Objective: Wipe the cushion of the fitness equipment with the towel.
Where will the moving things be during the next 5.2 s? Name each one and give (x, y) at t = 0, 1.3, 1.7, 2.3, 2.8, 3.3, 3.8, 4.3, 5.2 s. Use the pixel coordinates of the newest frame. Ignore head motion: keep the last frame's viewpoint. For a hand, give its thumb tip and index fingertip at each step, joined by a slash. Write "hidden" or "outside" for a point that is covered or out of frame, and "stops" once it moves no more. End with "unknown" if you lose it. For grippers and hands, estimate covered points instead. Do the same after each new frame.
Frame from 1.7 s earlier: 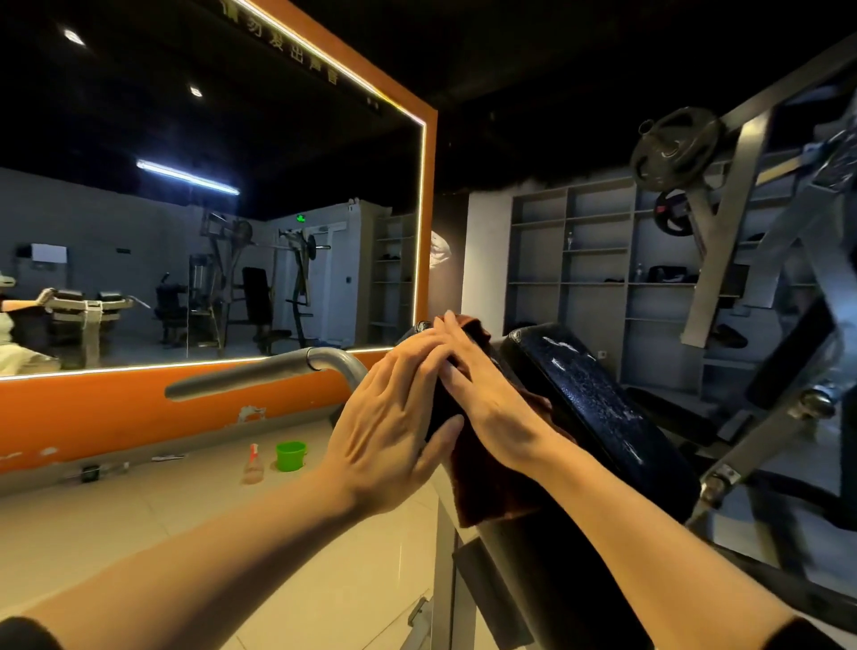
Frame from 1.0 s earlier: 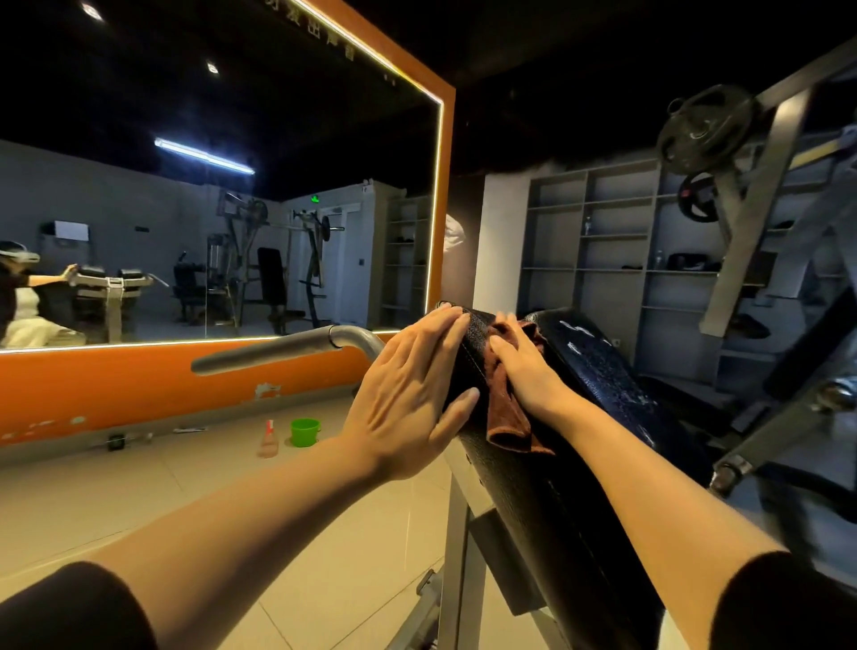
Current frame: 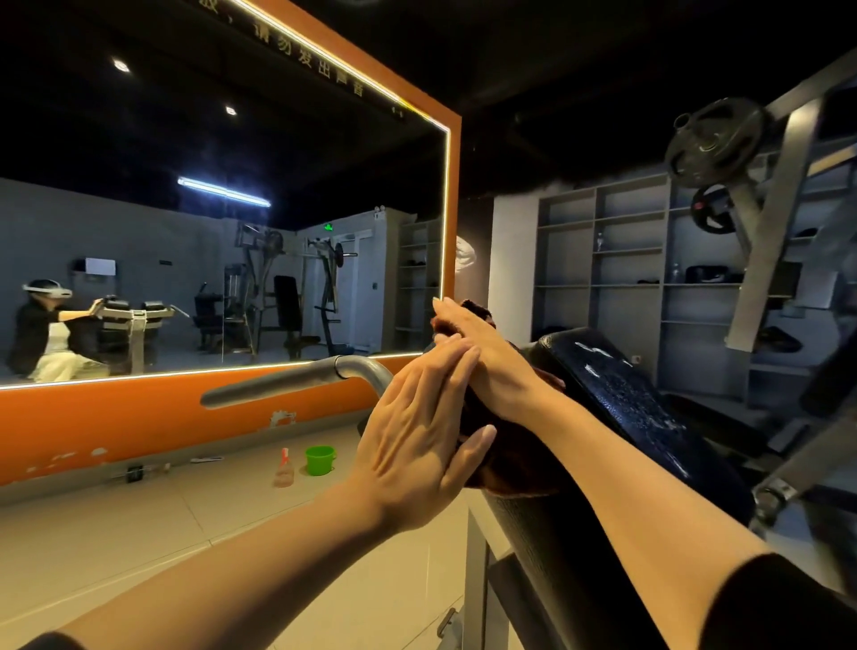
dark red-brown towel: (502, 429) outside outside (790, 536) (575, 468) (495, 360) (501, 348) (498, 348) (502, 386)
left hand: (496, 418)/(478, 343) (616, 579)/(628, 484) outside (672, 436)/(670, 439) (491, 430)/(483, 390) (494, 419)/(479, 370) (487, 425)/(476, 373) (484, 425)/(475, 380) (480, 427)/(479, 393)
right hand: (452, 356)/(448, 335) (737, 582)/(711, 575) (794, 507)/(794, 520) (765, 429)/(766, 448) (557, 495)/(552, 416) (483, 365)/(476, 325) (486, 348)/(483, 327) (483, 346)/(480, 318) (487, 381)/(469, 342)

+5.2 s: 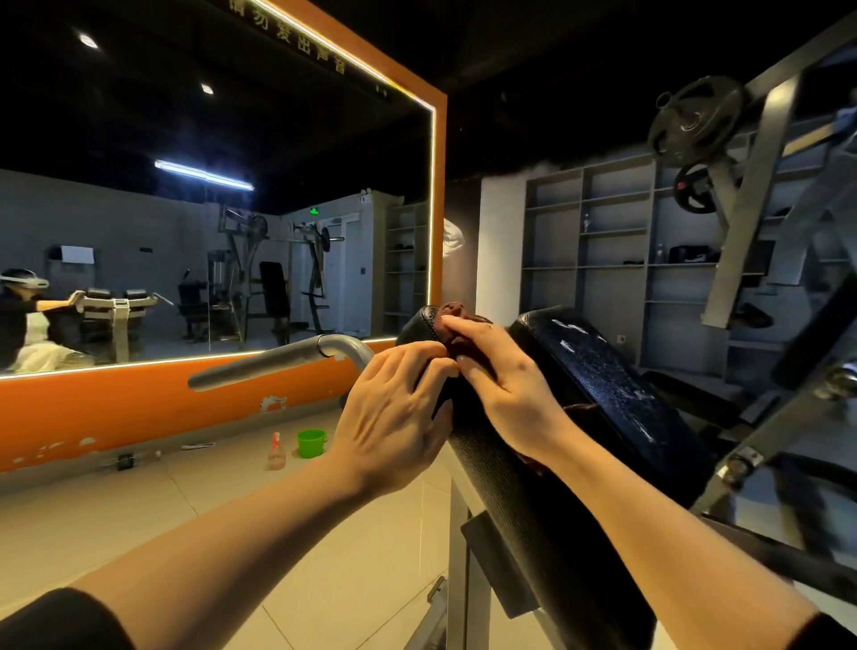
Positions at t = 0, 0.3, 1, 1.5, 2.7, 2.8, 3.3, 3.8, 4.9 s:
dark red-brown towel: (475, 359) (515, 366) (636, 527) (723, 606) (679, 489) (605, 476) (657, 549) (641, 479) (476, 342)
left hand: (454, 396)/(453, 366) (449, 397)/(452, 370) (554, 523)/(555, 482) (573, 577)/(572, 523) (547, 588)/(558, 531) (566, 588)/(568, 529) (553, 584)/(573, 532) (541, 584)/(569, 532) (482, 427)/(492, 390)
right hand: (462, 354)/(445, 319) (512, 373)/(501, 346) (617, 487)/(601, 451) (703, 570)/(696, 522) (662, 479)/(684, 441) (586, 476)/(596, 436) (637, 482)/(629, 464) (637, 447)/(635, 426) (472, 368)/(463, 335)

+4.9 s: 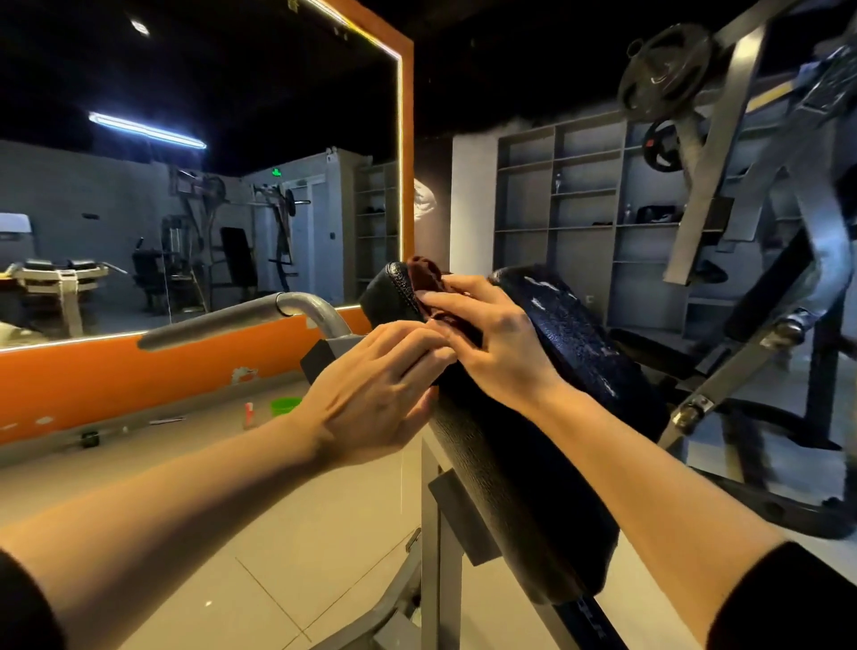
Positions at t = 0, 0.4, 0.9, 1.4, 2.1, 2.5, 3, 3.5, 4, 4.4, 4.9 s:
dark red-brown towel: (437, 298) (447, 298) (435, 276) (529, 329) (613, 368) (683, 380) (588, 325) (432, 299) (481, 305) (492, 306) (519, 332)
left hand: (442, 383)/(452, 345) (445, 385)/(450, 349) (439, 382)/(443, 344) (447, 373)/(439, 328) (571, 321)/(579, 255) (691, 355)/(701, 264) (563, 294)/(565, 259) (401, 313)/(394, 283) (415, 327)/(410, 291) (419, 335)/(420, 309) (421, 340)/(424, 320)
right hand: (432, 325)/(422, 290) (443, 273)/(432, 260) (431, 276)/(431, 240) (529, 288)/(518, 267) (649, 337)/(636, 305) (666, 284)/(678, 281) (581, 311)/(592, 236) (428, 287)/(427, 261) (491, 305)/(467, 277) (486, 308)/(475, 290) (511, 328)/(515, 293)

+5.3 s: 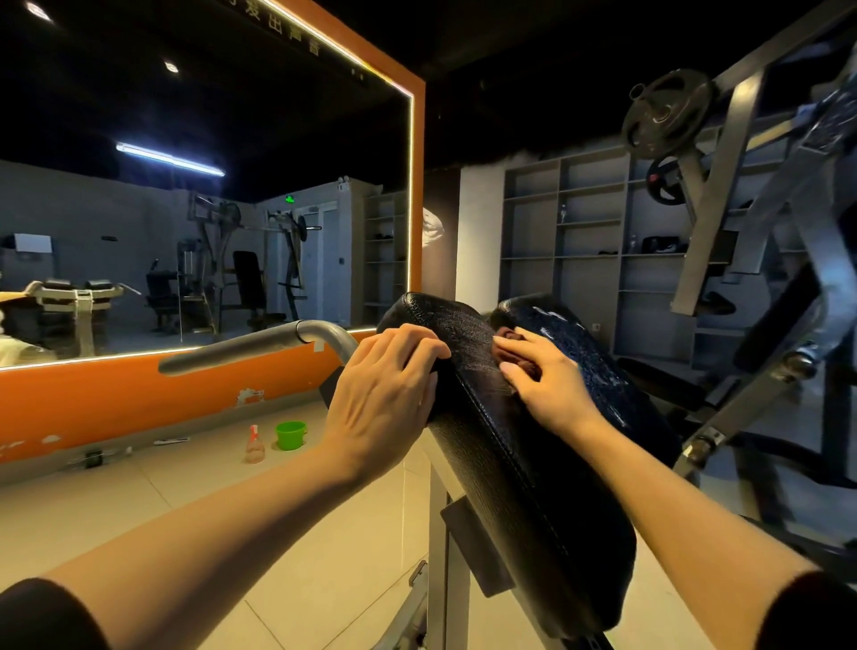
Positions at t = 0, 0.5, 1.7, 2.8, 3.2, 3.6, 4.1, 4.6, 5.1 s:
dark red-brown towel: (516, 355) (547, 387) (553, 387) (486, 311) (521, 330) (519, 348) (515, 335) (491, 341) (510, 331)
right hand: (502, 365)/(493, 335) (546, 384)/(533, 362) (559, 391)/(545, 374) (490, 288)/(476, 286) (514, 317)/(528, 290) (516, 334)/(507, 322) (513, 322)/(507, 306) (485, 300)/(483, 308) (510, 315)/(516, 296)

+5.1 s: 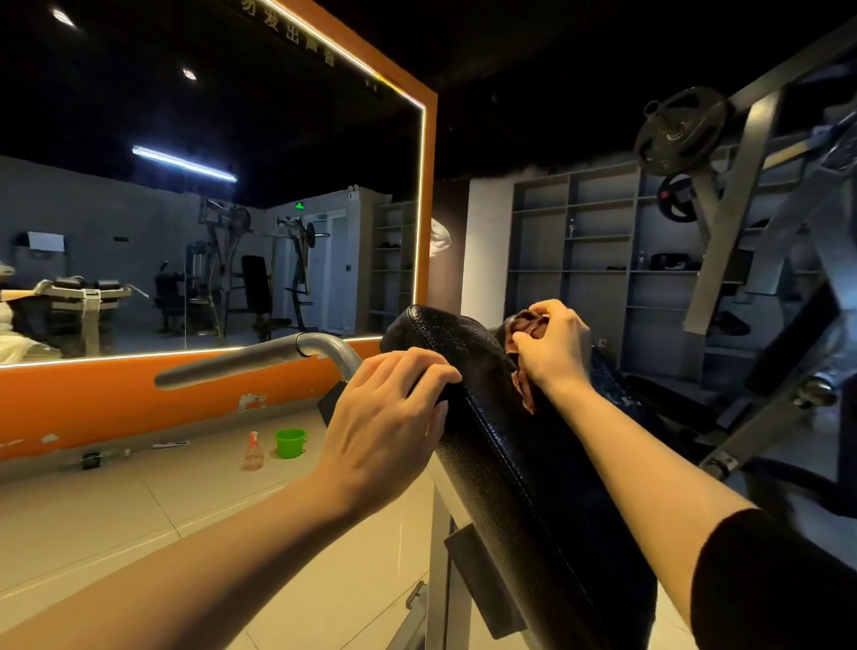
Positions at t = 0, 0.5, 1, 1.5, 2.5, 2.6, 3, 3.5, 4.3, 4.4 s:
dark red-brown towel: (524, 348) (507, 333) (507, 319) (528, 334) (552, 399) (576, 409) (628, 477) (594, 465) (622, 443) (588, 448)
left hand: (449, 399)/(451, 373) (444, 412)/(449, 376) (449, 407)/(448, 379) (450, 405)/(451, 377) (443, 411)/(447, 375) (444, 410)/(449, 376) (493, 455)/(500, 408) (518, 541)/(539, 496) (529, 552)/(545, 503) (534, 554)/(550, 505)
right hand: (524, 331)/(530, 312) (498, 309)/(502, 295) (488, 329)/(496, 290) (520, 338)/(522, 311) (556, 409)/(534, 388) (584, 411)/(565, 396) (630, 461)/(605, 441) (595, 470)/(574, 441) (612, 447)/(617, 414) (579, 452)/(575, 415)

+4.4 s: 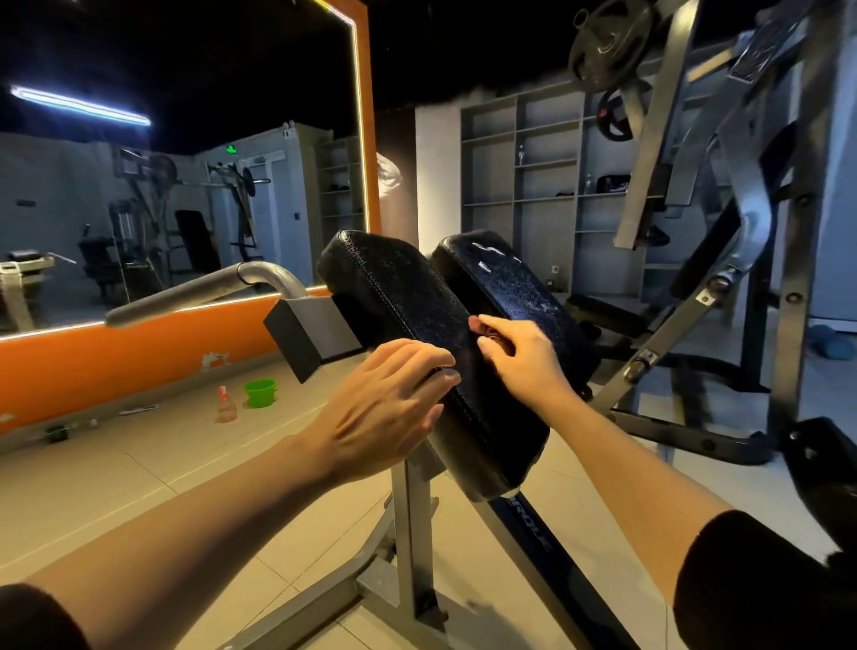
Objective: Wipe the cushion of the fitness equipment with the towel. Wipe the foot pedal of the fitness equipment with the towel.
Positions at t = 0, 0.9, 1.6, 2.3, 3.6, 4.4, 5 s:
dark red-brown towel: (493, 338) (560, 343) (703, 447) outside outside outside outside
left hand: (440, 410)/(451, 375) (482, 394)/(495, 371) (703, 446)/(689, 356) outside/(833, 572) outside outside outside
right hand: (485, 341)/(483, 314) (563, 301)/(566, 285) (718, 419)/(674, 394) outside outside outside outside

